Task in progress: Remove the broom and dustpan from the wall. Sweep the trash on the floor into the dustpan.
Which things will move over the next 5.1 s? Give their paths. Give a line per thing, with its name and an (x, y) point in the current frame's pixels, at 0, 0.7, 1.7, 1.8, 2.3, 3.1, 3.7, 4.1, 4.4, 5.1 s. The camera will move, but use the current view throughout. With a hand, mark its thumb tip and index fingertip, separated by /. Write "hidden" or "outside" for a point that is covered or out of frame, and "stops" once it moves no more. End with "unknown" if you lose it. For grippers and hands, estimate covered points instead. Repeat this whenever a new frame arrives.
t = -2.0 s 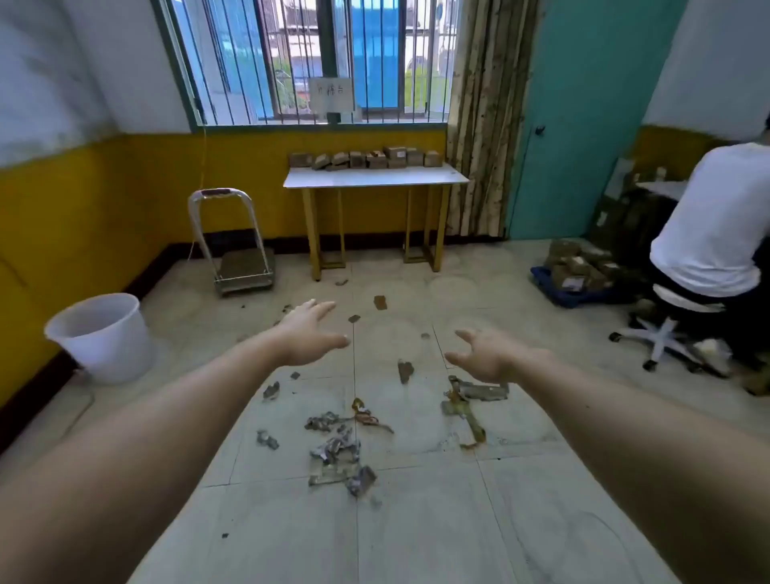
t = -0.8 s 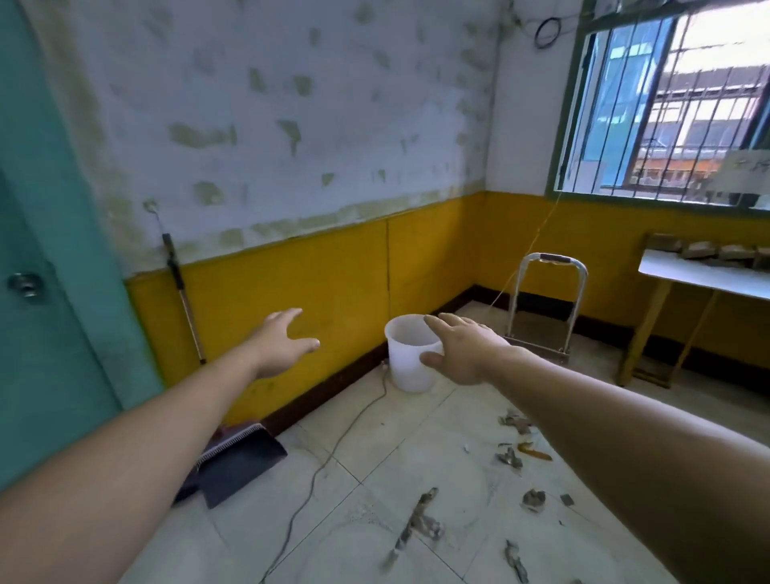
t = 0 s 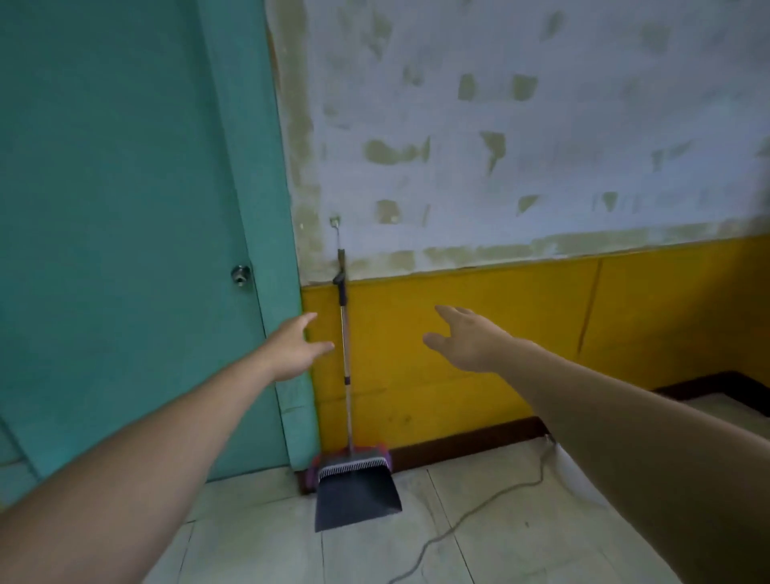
red broom with wooden handle: (349, 385) (349, 385) (347, 341) (347, 340) (346, 331) (346, 319) (344, 317) (348, 323) (364, 337) (487, 384)
dark long-handled dustpan: (355, 484) (355, 484) (347, 318) (347, 318) (345, 312) (345, 306) (343, 306) (328, 324) (325, 342) (434, 399)
left hand: (336, 340)/(317, 306) (312, 264)/(302, 253) (344, 267)/(344, 272) (344, 266)/(344, 271) (339, 253)/(339, 260) (339, 242)/(339, 247) (336, 237)/(336, 242) (339, 245)/(335, 256) (355, 253)/(348, 256) (486, 284)/(468, 282)
right hand: (421, 332)/(435, 300) (347, 254)/(360, 242) (337, 245)/(339, 251) (338, 243)/(341, 251) (335, 229)/(340, 236) (335, 216)/(338, 217) (330, 222)/(333, 227) (334, 215)/(338, 221) (354, 224)/(363, 222) (495, 249)/(506, 247)

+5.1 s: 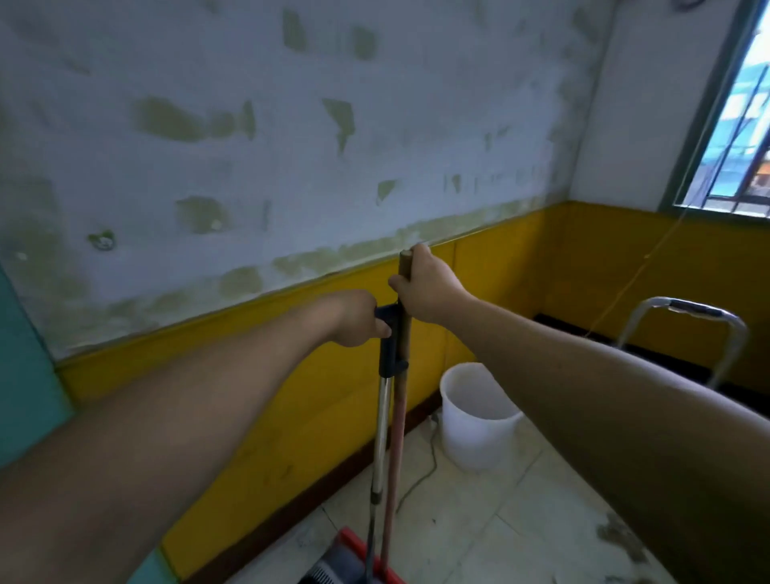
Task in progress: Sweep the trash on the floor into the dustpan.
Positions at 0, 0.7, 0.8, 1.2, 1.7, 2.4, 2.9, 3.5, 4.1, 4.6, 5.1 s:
red broom with wooden handle: (397, 440) (603, 508) (615, 532) (607, 581) outside outside outside outside outside outside outside
dark long-handled dustpan: (355, 564) outside outside outside outside outside outside outside outside outside outside
left hand: (388, 327)/(364, 332) (478, 359)/(484, 356) (484, 365)/(505, 369) (531, 407)/(533, 403) (517, 478)/(505, 476) (540, 577)/(529, 578) (673, 558)/(659, 568) (769, 486)/(755, 489) outside outside outside
right hand: (392, 273)/(406, 268) (589, 343)/(599, 339) (620, 356)/(623, 355) (709, 412)/(688, 420) (653, 548)/(644, 563) outside outside outside outside outside outside

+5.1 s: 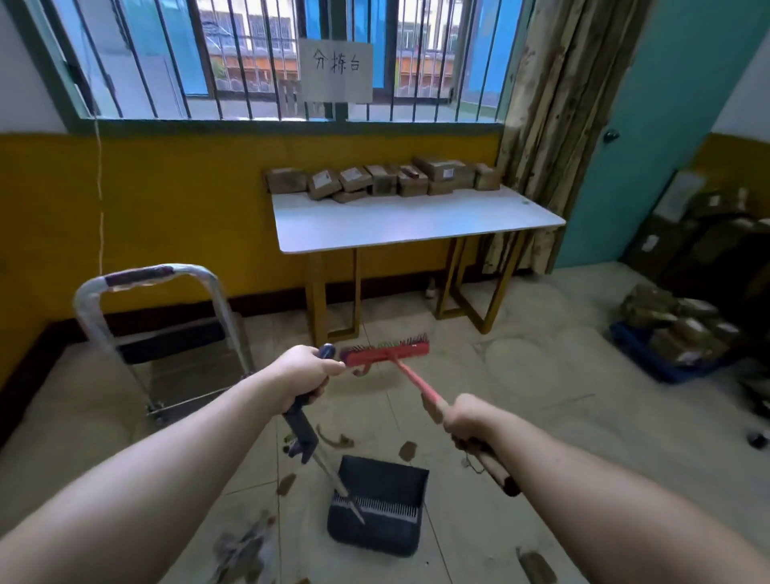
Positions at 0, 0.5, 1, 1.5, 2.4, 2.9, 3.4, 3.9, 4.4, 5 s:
red broom with wooden handle: (416, 379) (401, 333) (410, 310) (416, 341) (452, 363) (455, 407) (385, 431) (328, 416) (360, 507) (258, 531)
dark long-handled dustpan: (377, 503) (336, 401) (375, 366) (394, 369) (413, 453) (417, 471) (359, 545) (308, 537) outside outside
rectangular brown cardboard scrap: (432, 409) (432, 409) (432, 409) (432, 409) (432, 409) (449, 385) (361, 489) stops
left hand: (343, 363)/(335, 372) (334, 322)/(327, 326) (351, 311)/(343, 318) (353, 323)/(348, 328) (367, 370)/(357, 376) (374, 389)/(362, 398) (299, 433)/(288, 444) (227, 465)/(215, 481) (188, 541)/(173, 562) outside
right hand: (453, 415)/(455, 420) (427, 354)/(430, 362) (427, 324)/(431, 329) (430, 347)/(430, 351) (481, 388)/(478, 397) (480, 431)/(466, 419) (413, 463)/(400, 454) (347, 432)/(344, 436) (412, 511)/(417, 523) (310, 545)/(303, 543)

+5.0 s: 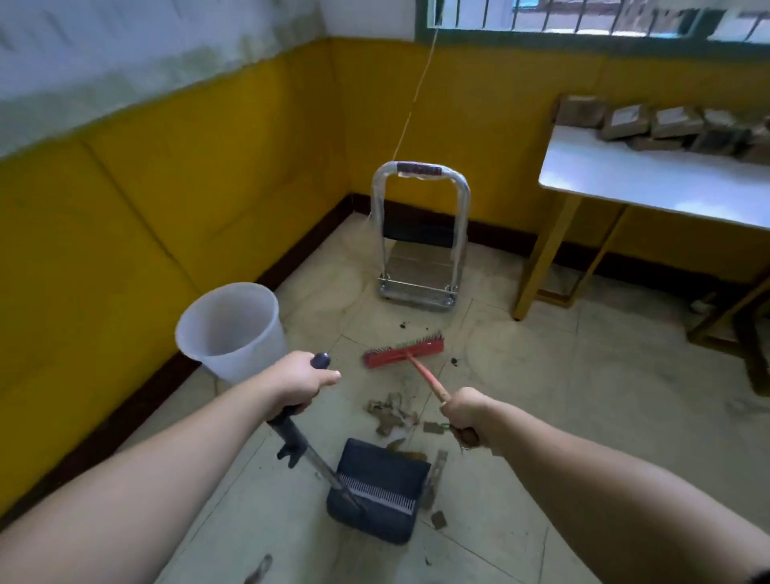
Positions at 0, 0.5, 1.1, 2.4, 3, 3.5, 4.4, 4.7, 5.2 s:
red broom with wooden handle: (427, 376) (400, 452) (392, 539) outside outside outside hidden hidden hidden
dark long-handled dustpan: (377, 489) (316, 566) outside outside outside hidden hidden hidden hidden
crumpled grey tape wad: (392, 413) (381, 459) (449, 524) stops
left hand: (337, 376)/(321, 378) (286, 426)/(269, 437) (235, 511)/(221, 518) outside outside unknown
right hand: (457, 410)/(451, 408) (440, 485)/(454, 477) outside outside outside outside unknown

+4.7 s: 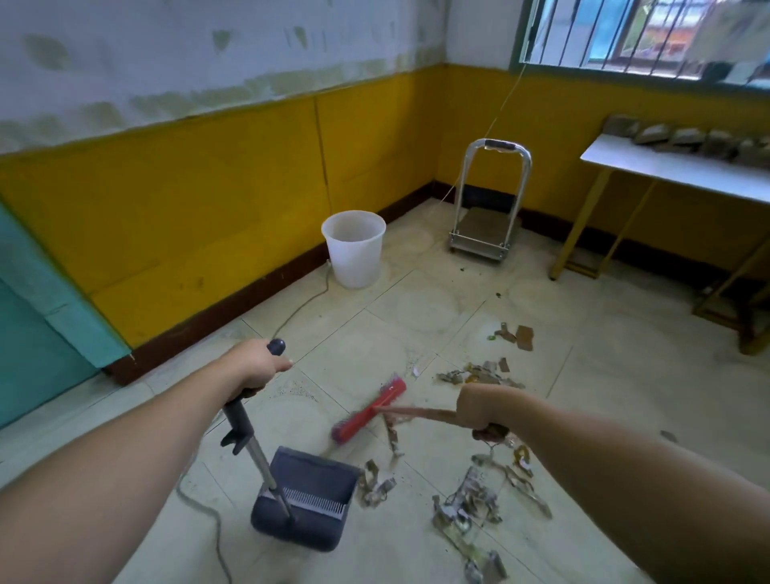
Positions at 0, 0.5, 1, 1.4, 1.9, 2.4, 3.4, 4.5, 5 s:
red broom with wooden handle: (415, 412) (430, 400) (390, 407) (431, 453) (510, 472) (428, 499) (598, 428) (516, 365) (510, 337)
dark long-handled dustpan: (304, 496) (410, 494) (360, 501) (374, 534) outside outside (515, 580) (405, 403) (447, 394)
long twisted tape strip: (392, 431) (413, 420) (413, 420) (413, 420) (413, 420) (413, 420) (413, 420) (456, 433) (471, 464)
left hand: (289, 362)/(270, 369) (352, 355)/(335, 359) (347, 369)/(331, 372) (342, 411)/(322, 418) (365, 467)/(347, 476) (363, 512)/(345, 524) (444, 410)/(433, 421) (396, 316)/(382, 320) (428, 304)/(414, 307)
right hand: (465, 418)/(473, 423) (483, 420)/(481, 421) (441, 421)/(432, 412) (498, 467)/(492, 456) (583, 481)/(584, 477) (490, 523)/(490, 516) (680, 416)/(687, 427) (588, 363)/(586, 365) (570, 349)/(573, 355)

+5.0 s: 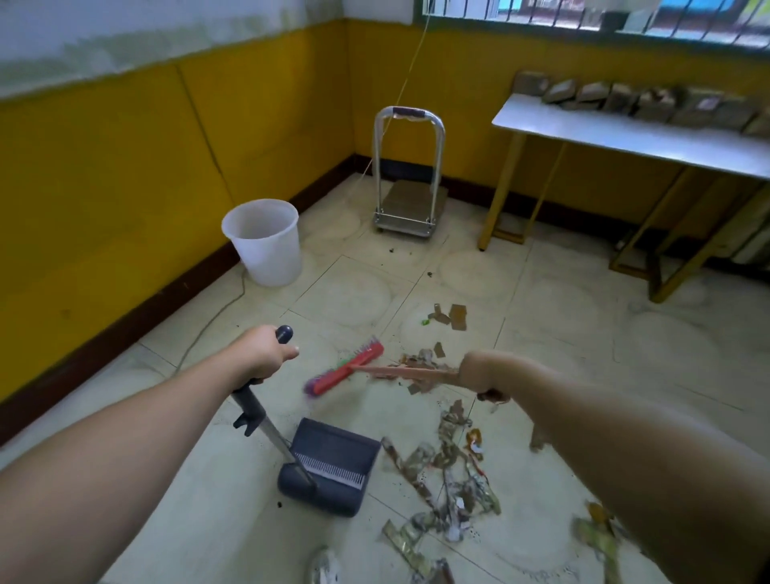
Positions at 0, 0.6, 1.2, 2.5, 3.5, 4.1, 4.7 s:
red broom with wooden handle: (403, 372) (363, 355) (411, 323) (468, 291) (386, 354) (450, 470) (417, 472)
dark long-handled dustpan: (327, 466) (296, 399) (317, 358) (390, 306) (302, 421) outside outside
rectangular brown cardboard scrap: (458, 317) (458, 317) (458, 317) (462, 330) (466, 422) (466, 422) hidden
crumpled grey tape wad: (421, 366) (421, 366) (407, 363) (454, 451) stops
left hand: (295, 350)/(280, 354) (292, 316)/(278, 319) (331, 278)/(318, 278) (388, 250)/(378, 252) (328, 329)/(310, 327) (330, 435)/(307, 436) (333, 478)/(310, 487)
right hand: (470, 380)/(475, 386) (415, 385)/(416, 386) (472, 344)/(479, 348) (493, 319)/(489, 309) (450, 393)/(451, 392) (551, 497)/(542, 486) (518, 516)/(522, 516)

